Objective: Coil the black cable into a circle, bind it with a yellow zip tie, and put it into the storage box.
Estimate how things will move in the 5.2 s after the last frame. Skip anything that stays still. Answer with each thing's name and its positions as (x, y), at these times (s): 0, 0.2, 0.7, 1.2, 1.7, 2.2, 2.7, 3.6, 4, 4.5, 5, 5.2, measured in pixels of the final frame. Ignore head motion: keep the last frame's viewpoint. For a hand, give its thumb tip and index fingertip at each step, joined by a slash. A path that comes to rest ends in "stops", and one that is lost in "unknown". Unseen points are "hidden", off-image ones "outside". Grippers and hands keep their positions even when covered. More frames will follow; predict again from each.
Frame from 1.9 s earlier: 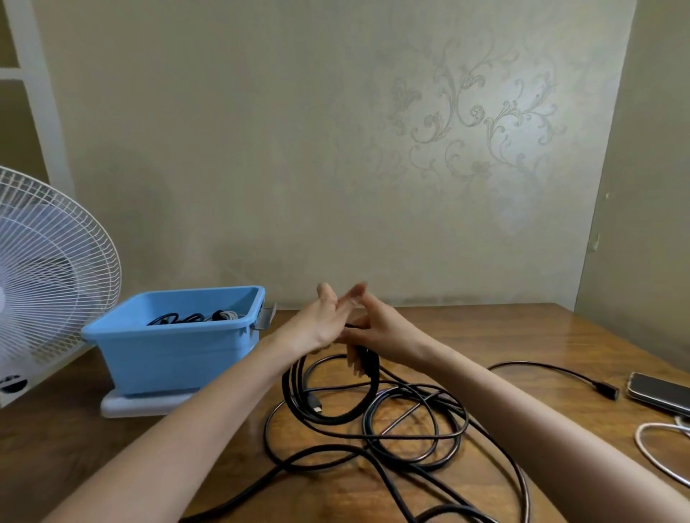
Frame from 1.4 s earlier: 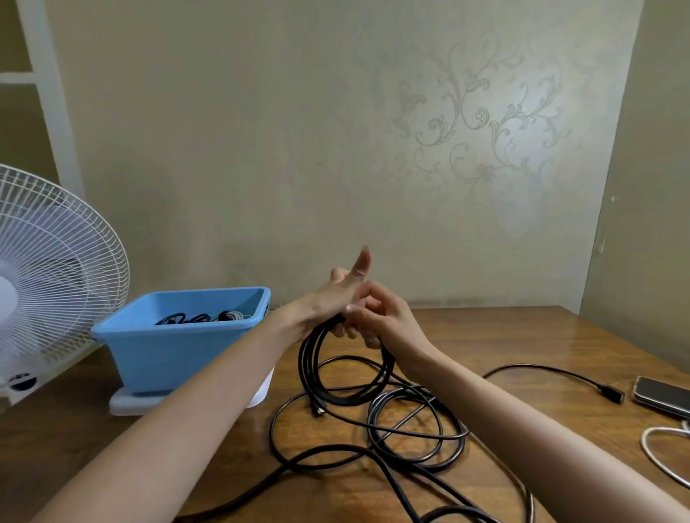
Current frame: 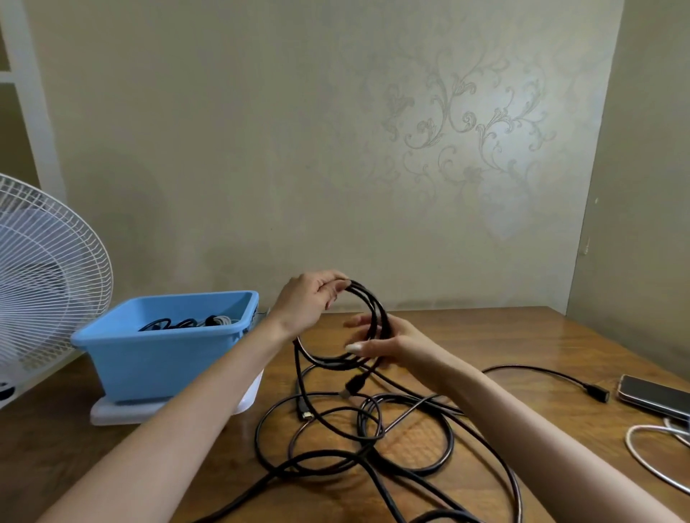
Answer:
black USB extension cable: (345, 327) (345, 362) (347, 318) (348, 287) (349, 324) (297, 307) (350, 371) (339, 369) (317, 304) (304, 311) (339, 375) (326, 362)
left hand: (343, 278)/(352, 283) (366, 308)/(360, 302) (341, 267)/(356, 290) (345, 315)/(370, 324) (322, 298)/(313, 316) (276, 266)/(263, 291) (363, 333)/(357, 350) (333, 332)/(335, 338) (299, 283)/(285, 291) (284, 287)/(269, 301) (335, 314)/(336, 325) (333, 294)/(337, 320)
right hand: (350, 351)/(344, 328) (356, 328)/(354, 331) (370, 299)/(374, 315) (371, 288)/(365, 305) (362, 346)/(357, 326) (404, 343)/(405, 351) (362, 310)/(354, 291) (352, 319)/(346, 313) (352, 368)/(342, 367) (410, 307)/(390, 311) (330, 315)/(327, 315) (326, 329)/(331, 313)

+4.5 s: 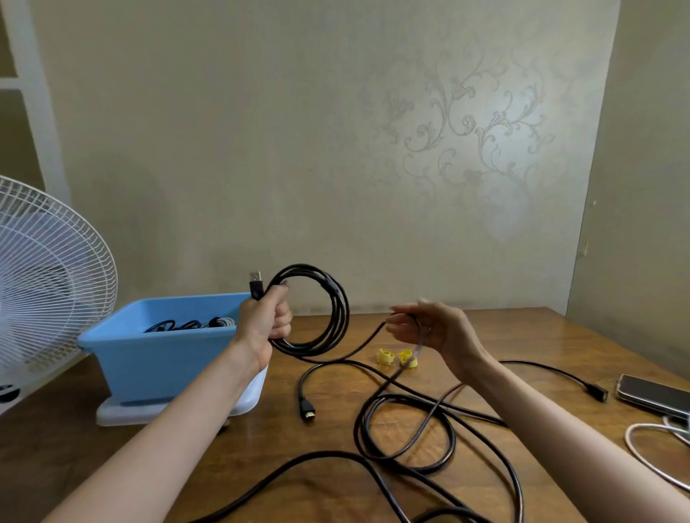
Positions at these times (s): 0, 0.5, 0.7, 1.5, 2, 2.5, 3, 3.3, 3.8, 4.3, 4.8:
black USB extension cable: (308, 312) (343, 375) (330, 361) (332, 360) (365, 348) (371, 345) (348, 293) (353, 345) (361, 363) (365, 346) (361, 389)
left hand: (288, 288)/(274, 302) (338, 315)/(340, 326) (336, 295)/(341, 320) (336, 316)/(307, 331) (368, 338)/(351, 346) (356, 309)/(360, 293) (320, 263)/(325, 294) (344, 307)/(339, 331) (353, 317)/(350, 283) (362, 304)/(353, 316) (378, 351)/(360, 312)
right hand: (411, 308)/(392, 312) (334, 315)/(330, 315) (330, 329)/(335, 313) (400, 326)/(394, 325) (387, 311)/(384, 283) (403, 277)/(371, 283) (372, 325)/(358, 322) (404, 323)/(397, 303) (359, 319)/(362, 329) (369, 303)/(361, 311) (347, 314)/(350, 327)

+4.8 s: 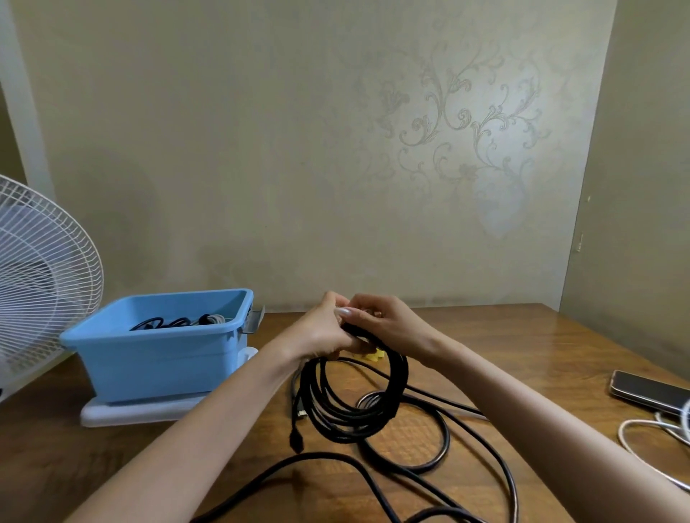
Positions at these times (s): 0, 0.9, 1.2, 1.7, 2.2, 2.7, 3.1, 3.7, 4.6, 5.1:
black USB extension cable: (354, 388) (347, 340) (327, 350) (324, 378) (332, 377) (324, 382) (325, 383) (332, 386) (348, 363) (357, 372)
yellow cable tie: (376, 354) (376, 354) (368, 342) (354, 322) (356, 337) (349, 339) (344, 334) (340, 345) (352, 341) (359, 352)
left hand: (371, 349)/(353, 309) (341, 304)/(338, 319) (320, 310)/(319, 340) (320, 330)/(326, 336) (348, 343)/(348, 338) (320, 326)/(342, 342) (327, 332)/(330, 348) (347, 334)/(344, 351) (361, 350)/(354, 359) (369, 355)/(363, 366)
right hand: (339, 311)/(342, 325) (378, 287)/(362, 306) (376, 352)/(375, 347) (351, 325)/(353, 329) (348, 347)/(342, 319) (351, 339)/(343, 362) (343, 344)/(327, 346) (330, 366)/(330, 325) (376, 327)/(365, 311) (370, 348)/(372, 347)

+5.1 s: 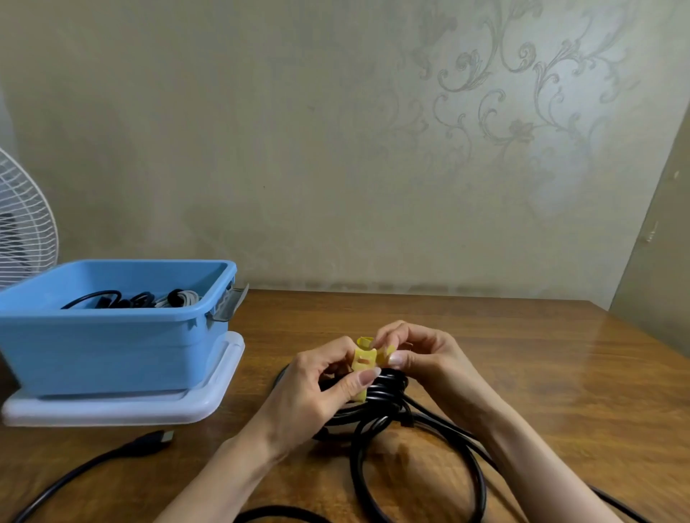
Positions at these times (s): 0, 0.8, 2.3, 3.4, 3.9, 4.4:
black USB extension cable: (361, 399) (369, 408) (351, 414) stops
left hand: (380, 375)/(370, 389) (384, 381)/(359, 377) (370, 370)/(357, 354) (368, 362)/(354, 366) (368, 358)/(372, 334) (358, 348)/(350, 343)
right hand: (382, 361)/(386, 359) (383, 359)/(380, 357) (360, 387)/(354, 344) (367, 353)/(357, 339) (372, 344)/(373, 345) (363, 350)/(368, 356)

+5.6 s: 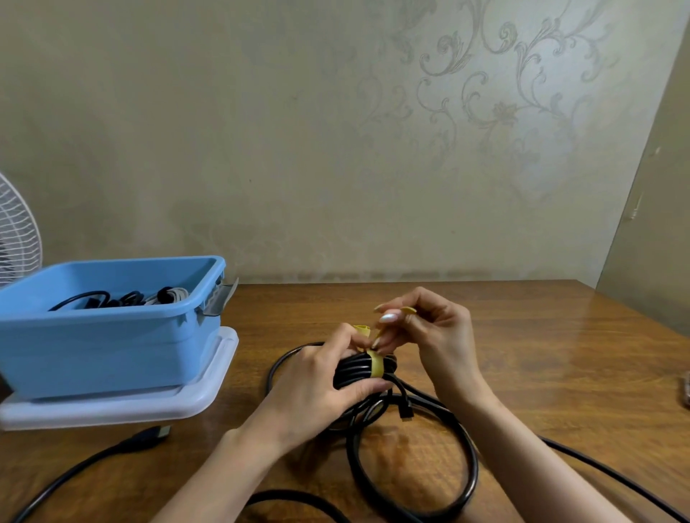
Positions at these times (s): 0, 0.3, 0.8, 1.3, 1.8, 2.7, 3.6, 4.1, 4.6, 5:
black USB extension cable: (358, 386) (361, 392) (373, 402) (357, 393) (343, 397) (332, 372) (346, 395) (275, 276) (148, 292) (156, 304)
yellow cable tie: (377, 359) (381, 350) (396, 358) (371, 346) (335, 330) (330, 326) (344, 349) (318, 235) (171, 282) (176, 289)
left hand: (396, 385)/(375, 348) (396, 372)/(373, 349) (408, 390)/(387, 362) (381, 359)/(372, 342) (338, 332)/(348, 332) (339, 347)/(339, 323) (346, 355)/(340, 347) (248, 253)/(241, 251) (134, 293)/(100, 281) (141, 312)/(134, 323)
right hand: (387, 312)/(382, 315) (392, 305)/(388, 313) (401, 302)/(396, 316) (394, 302)/(385, 311) (339, 340)/(350, 343) (366, 321)/(351, 313) (329, 371)/(327, 328) (301, 239)/(302, 233) (178, 278)/(184, 274) (148, 309)/(179, 315)

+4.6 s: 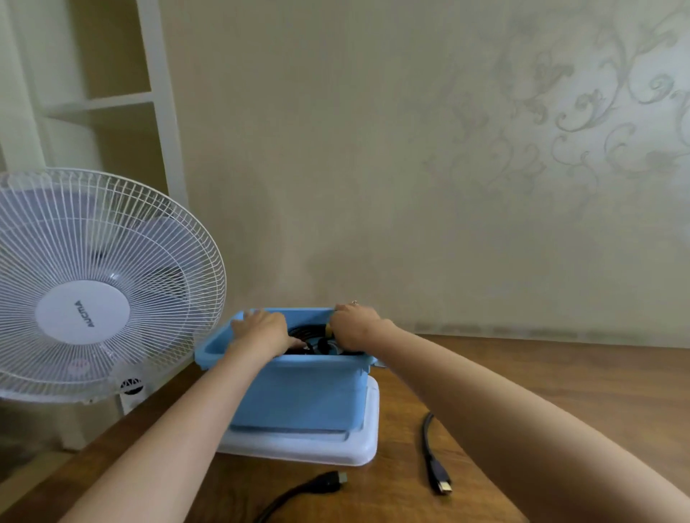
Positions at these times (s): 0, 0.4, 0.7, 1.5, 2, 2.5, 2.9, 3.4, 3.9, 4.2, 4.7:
black USB extension cable: (310, 339) (318, 350) (324, 349) stops
yellow cable tie: (329, 331) (334, 338) (338, 343) stops
thick black HDMI cable: (431, 453) (431, 453) (431, 453) outside (591, 476) (594, 380) (618, 429) (531, 453) (514, 427) (523, 419) (511, 420)
left hand: (305, 340)/(276, 327) (309, 357)/(298, 365) (323, 320)/(329, 318) outside (473, 459)/(477, 462) (506, 487)/(534, 476) (466, 400)/(475, 380) (460, 379)/(466, 378) (519, 356)/(505, 349) (538, 289)/(529, 295) (567, 267)/(555, 293)
right hand: (338, 329)/(338, 324) (319, 356)/(338, 363) (352, 354)/(340, 352) outside (621, 402)/(615, 388) (638, 296)/(642, 288) outside/(681, 412) (622, 372)/(592, 356) (544, 311)/(537, 318) (556, 294)/(548, 291) (543, 315)/(529, 286)

